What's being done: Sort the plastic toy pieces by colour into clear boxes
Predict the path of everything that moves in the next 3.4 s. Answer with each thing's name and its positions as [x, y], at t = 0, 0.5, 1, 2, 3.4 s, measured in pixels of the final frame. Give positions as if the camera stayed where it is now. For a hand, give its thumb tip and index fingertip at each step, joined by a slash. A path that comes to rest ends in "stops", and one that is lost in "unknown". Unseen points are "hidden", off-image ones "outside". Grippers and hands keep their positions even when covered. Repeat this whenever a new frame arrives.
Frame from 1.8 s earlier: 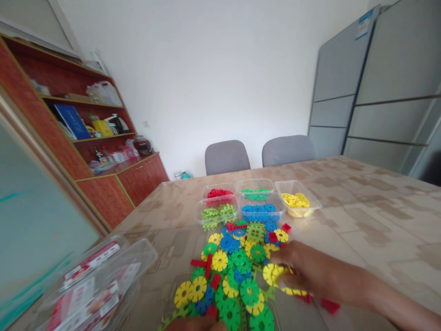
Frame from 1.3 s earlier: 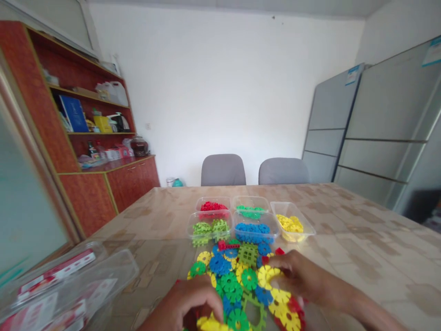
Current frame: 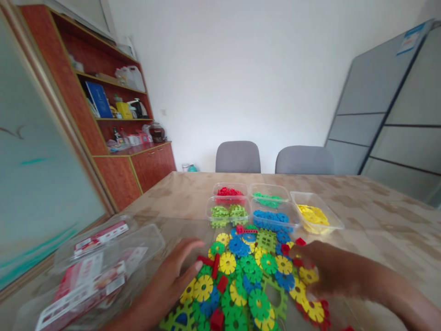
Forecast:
pile of mixed plastic toy pieces: [245, 280] [250, 282] [245, 278] [252, 275] [252, 279]
bunch of green snowflake discs: hidden [261, 306] [267, 297] [250, 271] [265, 285]
left hand: [201, 260]/[207, 247] [221, 279]/[228, 266] [215, 292]/[220, 280] outside outside/[241, 308]
right hand: [314, 294]/[290, 265] [281, 278]/[278, 278] [276, 315]/[260, 291] [255, 281]/[243, 263] [272, 303]/[252, 279]

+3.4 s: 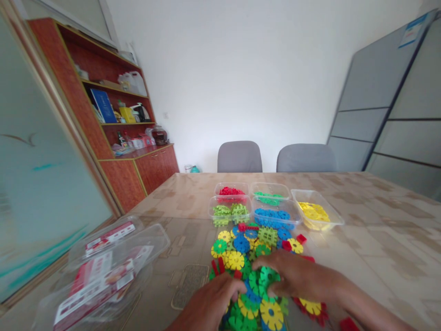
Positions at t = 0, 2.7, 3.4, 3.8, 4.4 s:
pile of mixed plastic toy pieces: [254, 274] [256, 277] [252, 283] stops
bunch of blue snowflake discs: hidden [251, 277] [251, 272] [271, 281] [273, 280]
left hand: outside/[243, 302] outside/[241, 287] [225, 272]/[229, 266] [227, 279]/[230, 281] outside/[219, 311]

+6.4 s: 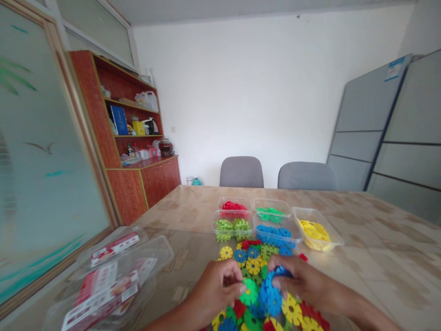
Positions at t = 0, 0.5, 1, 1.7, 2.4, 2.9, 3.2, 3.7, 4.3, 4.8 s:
pile of mixed plastic toy pieces: [260, 287] [260, 287] [260, 287] [260, 287] [258, 290] [260, 276] stops
bunch of blue snowflake discs: [274, 291] [270, 293] [285, 221] [277, 236] hidden hidden hidden hidden hidden hidden
green snowflake disc: [249, 291] [258, 294] [266, 260] [273, 229] stops
bunch of red plastic pieces: hidden hidden hidden [237, 309] [237, 309] [236, 316] [232, 290] [226, 275] [234, 284] [224, 212]
bunch of red plastic pieces: hidden hidden hidden hidden hidden hidden [330, 309] [310, 303] [285, 295] [260, 214]
left hand: [242, 288]/[239, 286] [253, 278]/[248, 280] [235, 268]/[235, 273] [226, 270]/[231, 255] [232, 299]/[237, 300] outside/[244, 323] [240, 302]/[244, 297] [239, 283]/[239, 281] [241, 276]/[244, 273] [232, 208]/[232, 207]
right hand: [274, 281]/[277, 285] [267, 292]/[264, 288] [282, 214]/[284, 215] [326, 303]/[305, 273] outside [319, 303]/[317, 322] [338, 324]/outside unknown

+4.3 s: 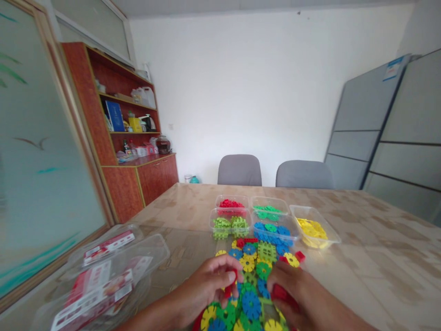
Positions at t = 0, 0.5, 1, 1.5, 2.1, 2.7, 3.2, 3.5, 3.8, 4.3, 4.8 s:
bunch of red plastic pieces: [230, 283] [222, 210] hidden hidden hidden hidden hidden hidden hidden hidden hidden
bunch of red plastic pieces: [283, 294] [258, 212] hidden hidden hidden hidden hidden hidden hidden hidden hidden
left hand: [238, 275]/[241, 272] [230, 206]/[229, 205] [233, 203]/[233, 200] [245, 207]/[245, 203] [241, 208]/[242, 203] [239, 206]/[245, 200] [245, 208]/[245, 204] [242, 208]/[242, 205] [242, 208]/[243, 206] [203, 308]/[222, 272] [213, 287]/[225, 269]
right hand: [279, 302]/[277, 307] [251, 214]/[250, 214] [244, 198]/[244, 195] [277, 235]/[277, 239] [277, 235]/[276, 241] [283, 240]/[280, 246] [285, 244]/[280, 249] [282, 245]/[276, 248] [288, 244]/[284, 249] [284, 278]/[277, 280] [256, 291]/[236, 275]

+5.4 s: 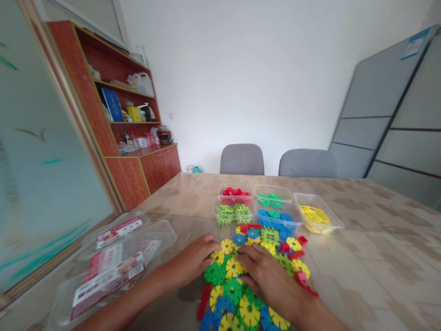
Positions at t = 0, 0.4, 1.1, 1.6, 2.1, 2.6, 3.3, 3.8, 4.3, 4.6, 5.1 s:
bunch of yellow snowflake discs: [218, 256] [214, 252] [211, 299] [217, 295] [215, 286] [217, 265] [224, 263] [216, 279] [214, 279] [212, 309] [220, 316]
blue snowflake disc: hidden hidden hidden hidden [264, 263] [263, 285] [266, 289] hidden hidden hidden hidden
left hand: [212, 261]/[222, 257] [210, 254]/[212, 252] [212, 313]/[223, 291] [218, 309]/[221, 294] [217, 314]/[224, 285] [217, 278]/[224, 267] [221, 267]/[216, 266] [207, 292]/[209, 281] [213, 285]/[213, 274] outside/[225, 319] outside/[225, 320]
right hand: [241, 278]/[235, 268] [245, 262]/[244, 269] [243, 278]/[232, 270] [242, 272]/[239, 275] [264, 265]/[269, 271] [268, 261]/[265, 272] [272, 301]/[261, 277] [270, 245]/[270, 254] [280, 259]/[266, 239] [278, 261]/[275, 262] [282, 265]/[276, 262]

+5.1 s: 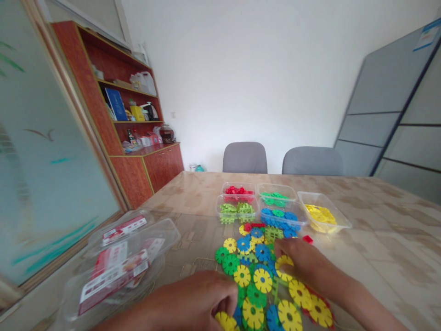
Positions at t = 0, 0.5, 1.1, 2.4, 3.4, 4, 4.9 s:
bunch of yellow snowflake discs: [225, 321] [233, 285] [242, 290] [316, 215] hidden hidden hidden
yellow snowflake disc: [285, 268] [291, 308] [260, 290] hidden hidden hidden hidden
blue snowflake disc: hidden hidden hidden hidden hidden [283, 319] [283, 288]
left hand: outside/[230, 320] [229, 291]/[227, 280] [241, 297]/[236, 283] [236, 281]/[243, 277] [234, 273]/[248, 252] [233, 248]/[239, 247] [212, 317]/[226, 298]
right hand: [286, 265]/[280, 262] [305, 327]/[281, 307] [266, 295]/[268, 286] [315, 214]/[311, 213] [263, 257]/[257, 260] [287, 302]/[274, 315] [292, 290]/[286, 285]

